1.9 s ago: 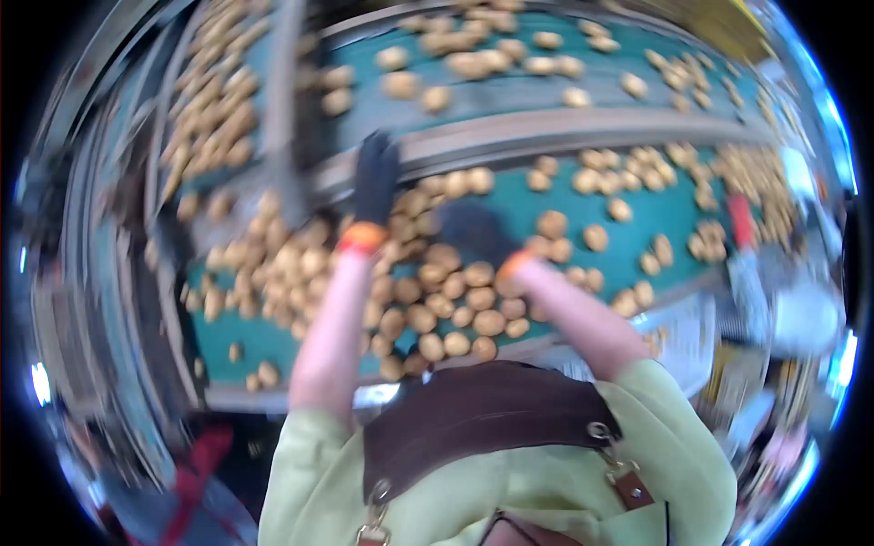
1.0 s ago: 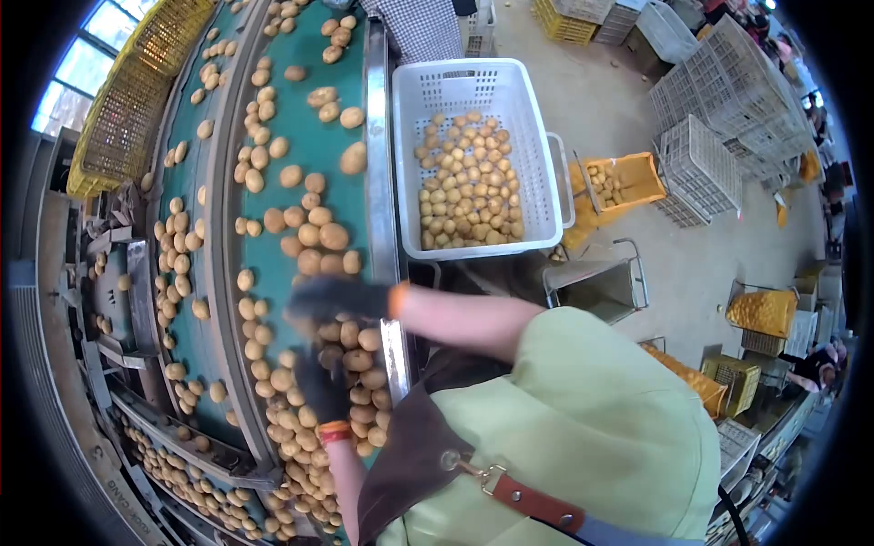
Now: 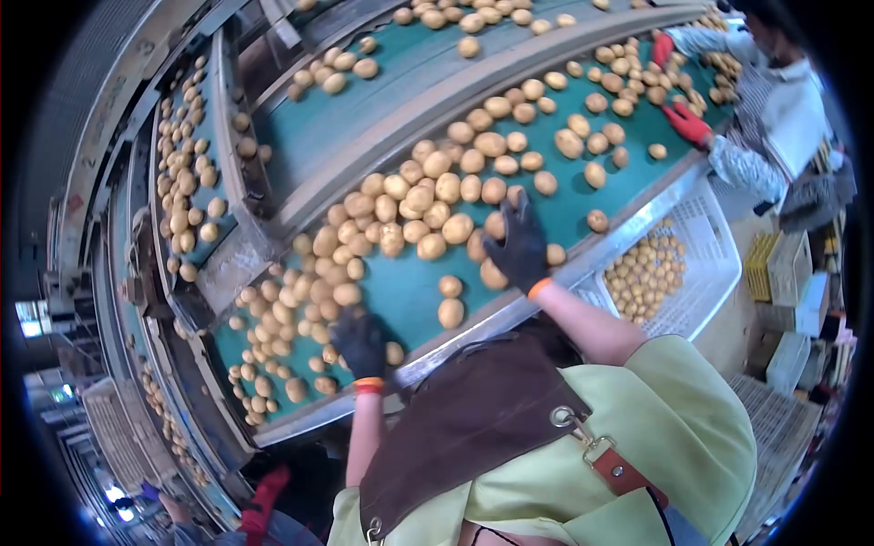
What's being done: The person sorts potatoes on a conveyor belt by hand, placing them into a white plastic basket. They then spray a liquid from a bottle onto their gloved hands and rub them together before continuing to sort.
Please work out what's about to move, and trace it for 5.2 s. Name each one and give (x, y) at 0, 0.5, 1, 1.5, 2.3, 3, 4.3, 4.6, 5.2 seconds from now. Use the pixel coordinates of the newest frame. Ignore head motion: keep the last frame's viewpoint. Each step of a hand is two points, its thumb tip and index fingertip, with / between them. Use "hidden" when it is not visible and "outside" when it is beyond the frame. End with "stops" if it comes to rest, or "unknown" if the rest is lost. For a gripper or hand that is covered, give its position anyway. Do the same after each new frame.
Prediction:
oval yellow potato: hidden hidden (453, 158) (340, 56) hidden hidden hidden hidden hidden
handful of potatoes: hidden hidden hidden hidden (298, 195) (243, 154) hidden hidden hidden
pair of potatoes: hidden hidden hidden hidden (340, 205) (277, 120) hidden hidden hidden
handful of potatoes: hidden hidden hidden hidden hidden hidden (282, 203) (295, 212) (351, 280)
left hand: (379, 330)/(369, 317) (365, 246)/(358, 233) (402, 194)/(400, 183) (315, 236)/(309, 231) (310, 202)/(311, 193) (241, 174)/(249, 167) (283, 218)/(284, 211) (292, 234)/(293, 227) (327, 287)/(325, 260)
right hand: (485, 241)/(501, 201) (546, 110)/(552, 93) (440, 169)/(442, 151) (355, 101)/(355, 99) (347, 204)/(348, 194) (332, 135)/(330, 124) (302, 194)/(301, 189) (303, 214)/(308, 209) (373, 281)/(369, 268)

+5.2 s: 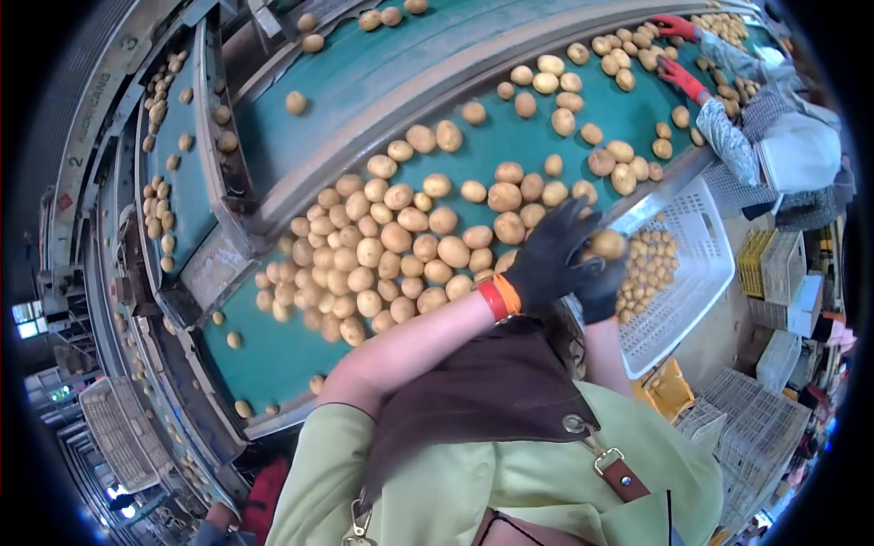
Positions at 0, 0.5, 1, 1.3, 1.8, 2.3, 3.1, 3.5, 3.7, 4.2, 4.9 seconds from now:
handful of potatoes: hidden hidden hidden hidden hidden (351, 245) (329, 286) (400, 360) hidden hidden hidden
left hand: (588, 261)/(591, 213) (451, 318)/(450, 293) (337, 320)/(325, 309) (392, 222)/(392, 210) (400, 256)/(392, 245) (345, 249)/(344, 238) (332, 299)/(332, 288) (386, 382)/(404, 353) (385, 375)/(396, 349) (310, 290)/(310, 280) (286, 266)/(285, 259)
right hand: (617, 245)/(595, 225) (504, 214)/(495, 198) (443, 179)/(447, 162) (435, 213)/(446, 201) (396, 230)/(384, 207) (411, 208)/(418, 197) (319, 281)/(321, 270) (403, 363)/(411, 340) (452, 355)/(468, 347) (373, 277)/(385, 268) (361, 200)/(366, 188)

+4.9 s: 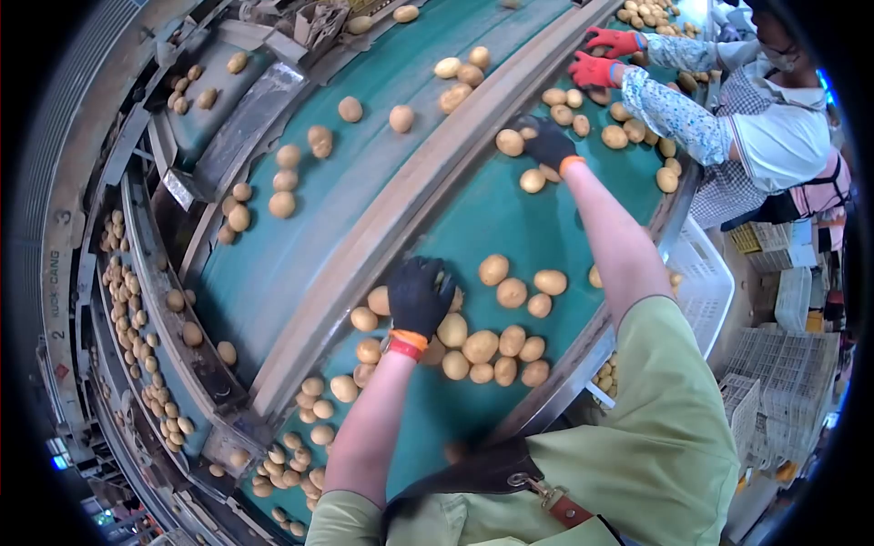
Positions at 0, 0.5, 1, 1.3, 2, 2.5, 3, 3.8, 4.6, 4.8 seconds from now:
small yellow potato: (527, 134) (534, 240) hidden hidden hidden hidden hidden hidden hidden hidden
small yellow potato: hidden hidden (616, 211) (601, 211) (515, 375) (451, 312) (443, 291) hidden hidden hidden
small yellow potato: hidden hidden hidden hidden hidden hidden hidden hidden (534, 264) (632, 268)
left hand: (448, 276)/(442, 265) (423, 375)/(410, 362) (495, 440)/(489, 427) (478, 450)/(473, 437) (382, 481)/(365, 475) (409, 423)/(401, 409) (452, 297)/(435, 267) (521, 391)/(518, 380) (489, 421)/(489, 400) (430, 438)/(421, 421)
right hand: (520, 137)/(517, 125) (538, 252)/(528, 240) (626, 247)/(626, 226) (589, 226)/(594, 212) (514, 374)/(511, 359) (456, 323)/(446, 284) (436, 301)/(432, 278) (588, 192)/(583, 164) (538, 274)/(529, 248) (621, 284)/(628, 251)

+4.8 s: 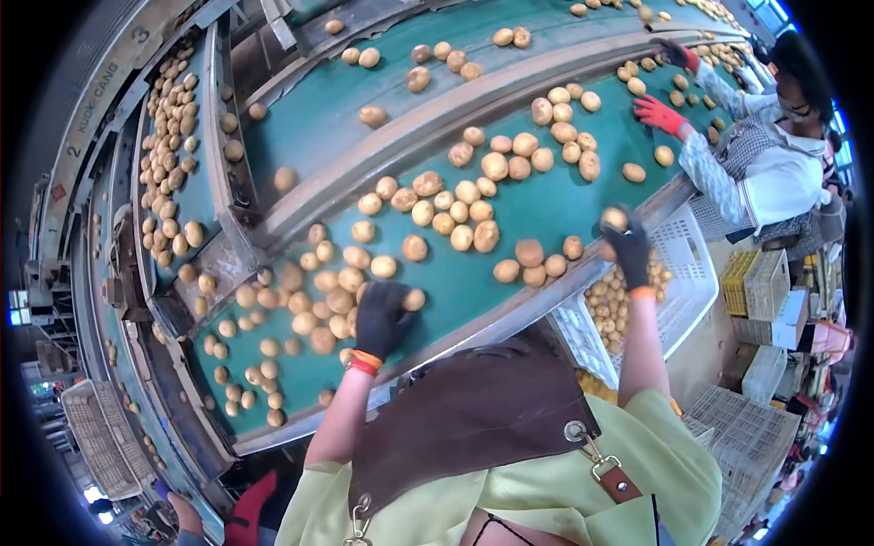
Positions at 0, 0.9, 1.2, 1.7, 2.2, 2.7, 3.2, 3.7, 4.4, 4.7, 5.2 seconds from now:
handful of potatoes: (412, 299) (515, 206) (470, 183) (468, 252) hidden hidden hidden hidden hidden hidden hidden
small brown potato: hidden hidden hidden hidden hidden hidden hidden hidden (455, 240) (431, 271) hidden
left hand: (410, 314)/(407, 291) (512, 210)/(514, 205) (457, 226)/(452, 217) (467, 267)/(459, 235) (461, 317)/(466, 291) (364, 318)/(354, 303) (440, 304)/(444, 286) (367, 324)/(365, 313) (353, 364)/(345, 352) (354, 340)/(349, 331) (376, 215)/(378, 186)
right hand: (602, 229)/(614, 206) (504, 212)/(511, 186) (462, 189)/(469, 164) (457, 273)/(451, 249) (626, 293)/(632, 280) (507, 162)/(513, 149) (425, 191)/(434, 173) (625, 296)/(628, 284) (447, 242)/(461, 215) (430, 271)/(429, 254) (604, 259)/(611, 244)

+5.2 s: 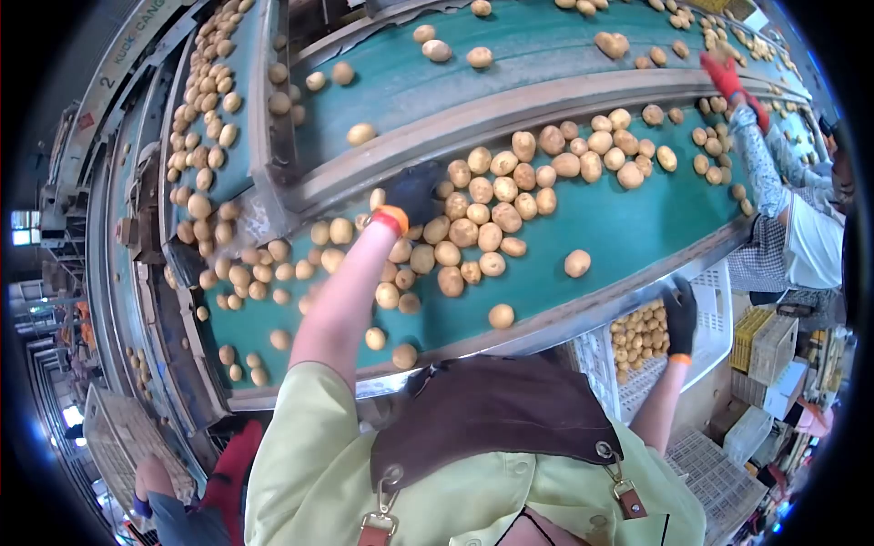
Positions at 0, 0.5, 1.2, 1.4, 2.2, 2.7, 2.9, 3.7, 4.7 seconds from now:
oval yellow potato: hidden hidden (454, 238) (478, 261) (561, 426) hidden hidden hidden hidden
left hand: (438, 204)/(445, 172) (442, 214)/(440, 194) (459, 239)/(459, 232) (476, 250)/(475, 254) (398, 280)/(413, 262) (357, 301)/(367, 290) (313, 294)/(315, 282) (280, 280)/(271, 262) (283, 259)/(283, 243)
right hand: (665, 294)/(673, 279) (432, 196)/(419, 184) (618, 308)/(636, 294) (531, 309)/(540, 284) (573, 434)/(570, 421) (535, 287)/(552, 273) (503, 214)/(524, 196) (353, 169)/(350, 160) (302, 206)/(309, 194)

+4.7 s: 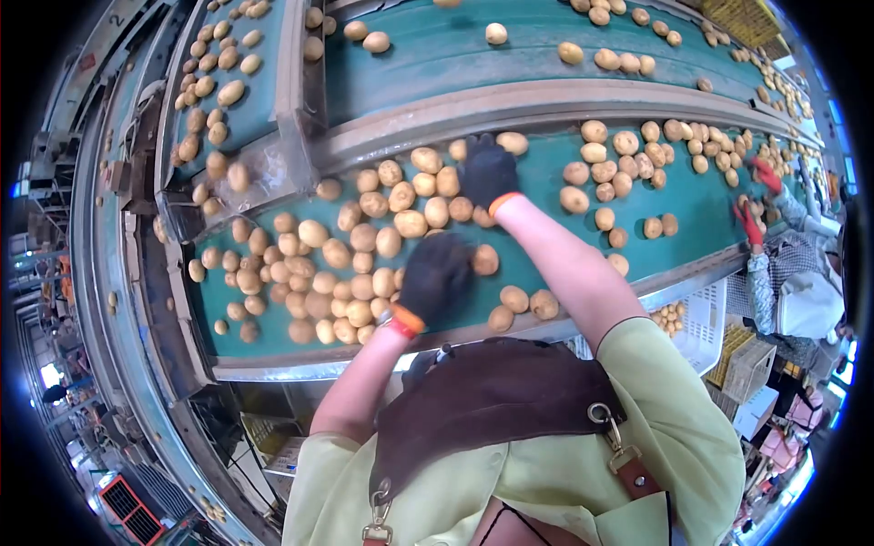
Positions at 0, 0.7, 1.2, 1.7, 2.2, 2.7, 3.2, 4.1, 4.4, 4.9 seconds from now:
handful of potatoes: hidden hidden hidden hidden (332, 196) (317, 229) hidden hidden hidden hidden
pair of potatoes: hidden hidden hidden hidden hidden hidden hidden (274, 301) (217, 225) hidden
left hand: (470, 268)/(479, 245) (428, 268)/(418, 244) (306, 276)/(304, 264) (330, 285)/(327, 277) (330, 224)/(331, 202) (307, 220)/(316, 222) (244, 231)/(252, 223) (233, 305)/(238, 299) (217, 297)/(227, 302) (231, 307)/(236, 301)
right hand: (461, 164)/(474, 148) (450, 275)/(438, 246) (615, 351)/(618, 349) (342, 251)/(336, 228) (331, 208)/(328, 182) (317, 224)/(324, 204) (369, 228)/(366, 216) (265, 296)/(277, 279) (219, 246)/(219, 230) (258, 324)/(264, 321)

